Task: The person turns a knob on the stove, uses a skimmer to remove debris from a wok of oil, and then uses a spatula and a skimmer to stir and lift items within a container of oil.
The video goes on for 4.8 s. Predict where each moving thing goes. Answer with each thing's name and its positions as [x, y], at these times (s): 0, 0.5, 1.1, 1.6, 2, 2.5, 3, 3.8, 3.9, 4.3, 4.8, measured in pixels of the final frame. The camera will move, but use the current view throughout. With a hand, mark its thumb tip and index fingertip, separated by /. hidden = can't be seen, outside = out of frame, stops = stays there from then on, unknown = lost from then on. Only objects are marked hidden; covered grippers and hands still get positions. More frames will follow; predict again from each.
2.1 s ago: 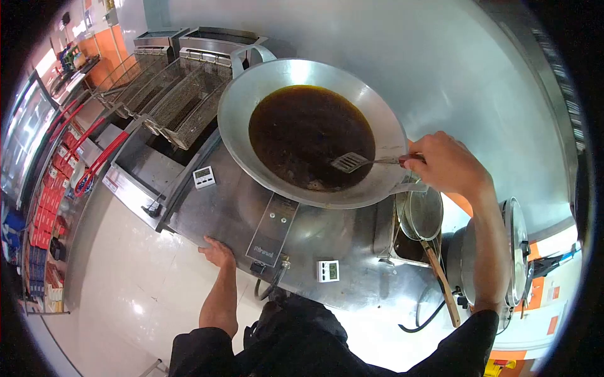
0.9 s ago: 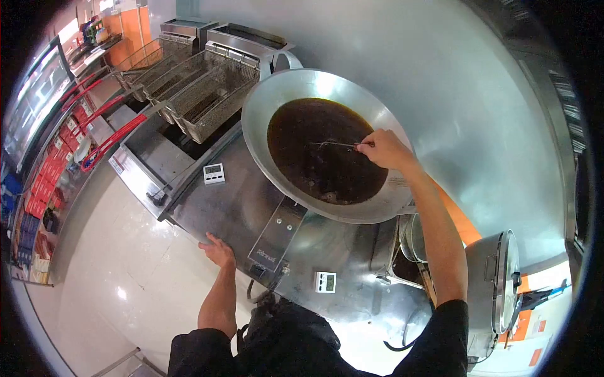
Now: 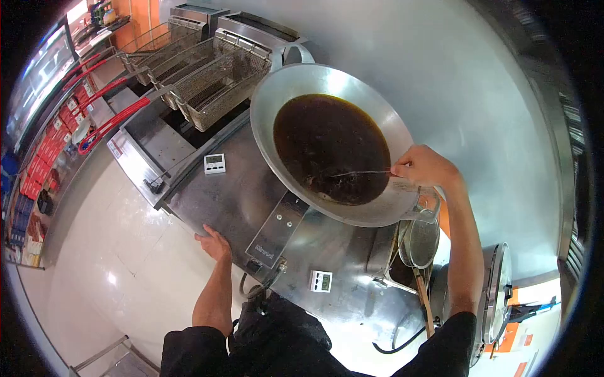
slotted metal spatula with brown handle: [368, 172] [351, 138] [349, 125] [354, 125] [372, 133] [408, 198] [383, 173] [353, 124] [353, 125] [387, 145] [389, 180]
right hand: [394, 168]/[398, 168] [371, 137]/[379, 137] [363, 129]/[370, 130] [369, 136]/[374, 137] [393, 143]/[396, 142] [439, 202]/[437, 201] [403, 178]/[402, 175] [372, 136]/[373, 132] [374, 136]/[374, 132] [424, 158]/[421, 152] [421, 180]/[417, 175]

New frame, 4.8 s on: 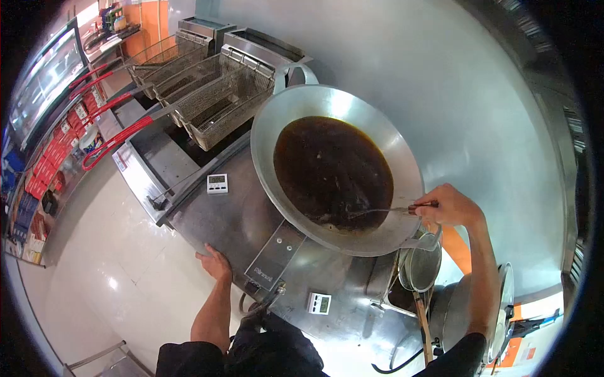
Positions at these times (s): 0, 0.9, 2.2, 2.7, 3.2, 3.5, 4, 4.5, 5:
slotted metal spatula with brown handle: [389, 209] [378, 198] [387, 209] [355, 184] [388, 216] [362, 185] [362, 186] [374, 190] [360, 163]
right hand: [421, 210]/[417, 204] [406, 198]/[402, 192] [410, 210]/[408, 204] [384, 191]/[381, 182] [418, 217]/[414, 211] [390, 188]/[387, 180] [388, 191]/[385, 185] [392, 191]/[394, 184] [376, 164]/[379, 160]

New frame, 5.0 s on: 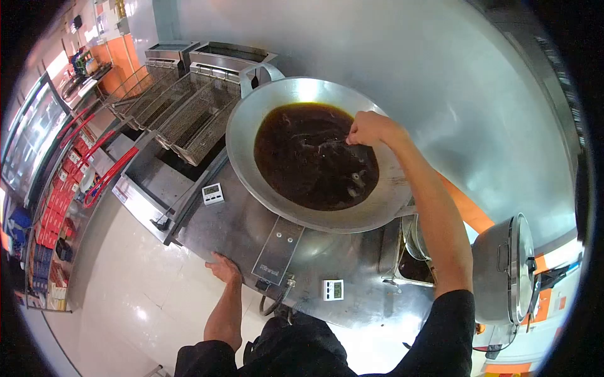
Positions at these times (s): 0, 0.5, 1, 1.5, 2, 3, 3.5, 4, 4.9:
slotted metal spatula with brown handle: [335, 142] [371, 172] [337, 158] [330, 150] [329, 134] [397, 175] [352, 149] [327, 139] [379, 186]
right hand: [350, 140]/[354, 135] [388, 167]/[388, 160] [361, 156]/[360, 151] [350, 148]/[352, 142] [346, 141]/[345, 136] [422, 172]/[419, 164] [376, 150]/[372, 140] [352, 147]/[350, 136] [409, 179]/[407, 171]

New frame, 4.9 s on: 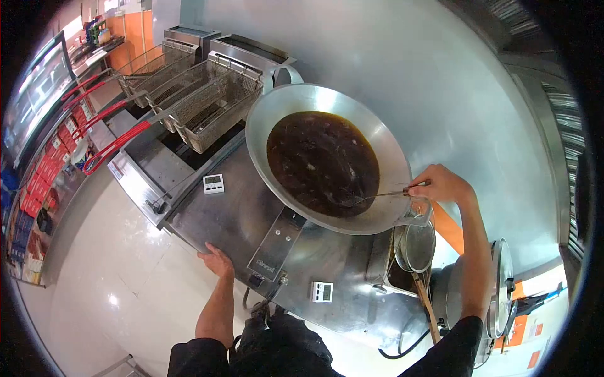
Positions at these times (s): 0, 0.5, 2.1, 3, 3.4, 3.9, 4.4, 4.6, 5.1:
slotted metal spatula with brown handle: [385, 194] [347, 160] hidden [419, 268] [419, 268] [420, 266] [413, 275] stops
round fine-mesh skimmer with wire handle: [419, 246] [419, 246] [419, 246] [419, 244] [422, 247] [433, 250] [445, 241] [461, 232] [459, 166]
left hand: [208, 240]/[202, 248] [207, 239]/[200, 249] [195, 326]/[206, 332] [296, 335]/[290, 333] [320, 330]/[313, 326] [433, 291]/[429, 299] [422, 304]/[416, 308] [416, 304]/[410, 306] [364, 333]/[362, 335]
right hand: [414, 190]/[411, 184] [373, 158]/[372, 152] [454, 287]/[457, 282] [431, 275]/[434, 275] [426, 288]/[426, 295] [440, 285]/[440, 287] [455, 279]/[457, 272] [465, 277]/[468, 268] [475, 233]/[476, 218]

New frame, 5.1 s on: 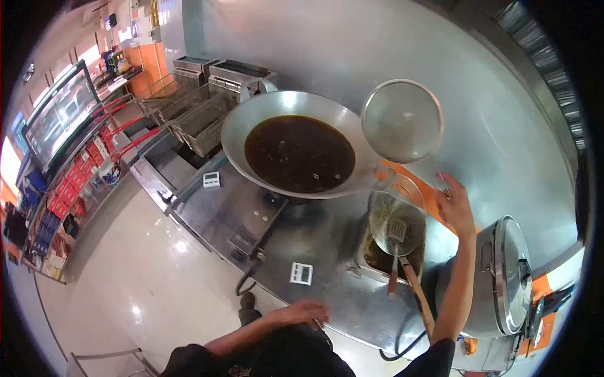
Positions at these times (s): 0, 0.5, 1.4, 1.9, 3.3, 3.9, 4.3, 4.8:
round fine-mesh skimmer with wire handle: [402, 122] [341, 114] [282, 150] [274, 143] [291, 131] [268, 139] [270, 135] [334, 108]
left hand: [324, 306]/[327, 313] [200, 302]/[198, 309] [191, 304]/[193, 307] [191, 305]/[195, 309] [191, 310]/[195, 313] [191, 302]/[194, 306] stops
right hand: [439, 190]/[438, 174] [376, 140]/[375, 127] [325, 168]/[326, 164] [328, 171]/[326, 165] [317, 155]/[321, 150] [311, 164]/[312, 161] [318, 160]/[320, 156] [351, 139]/[354, 137]

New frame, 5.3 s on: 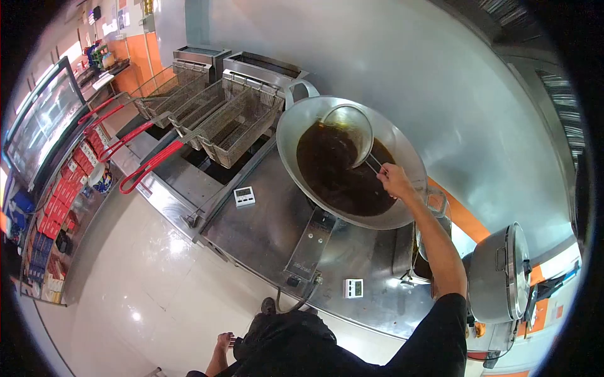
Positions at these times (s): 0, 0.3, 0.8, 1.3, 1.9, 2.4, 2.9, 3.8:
round fine-mesh skimmer with wire handle: [346, 137] [334, 151] [351, 172] [419, 152] [391, 178] [344, 156] [335, 160] [405, 154]
right hand: [379, 174]/[382, 174] [381, 186]/[384, 188] [412, 210]/[413, 211] [445, 192]/[449, 186] [414, 206]/[422, 213] [367, 185]/[372, 194] [383, 199]/[382, 203] [421, 185]/[421, 183]

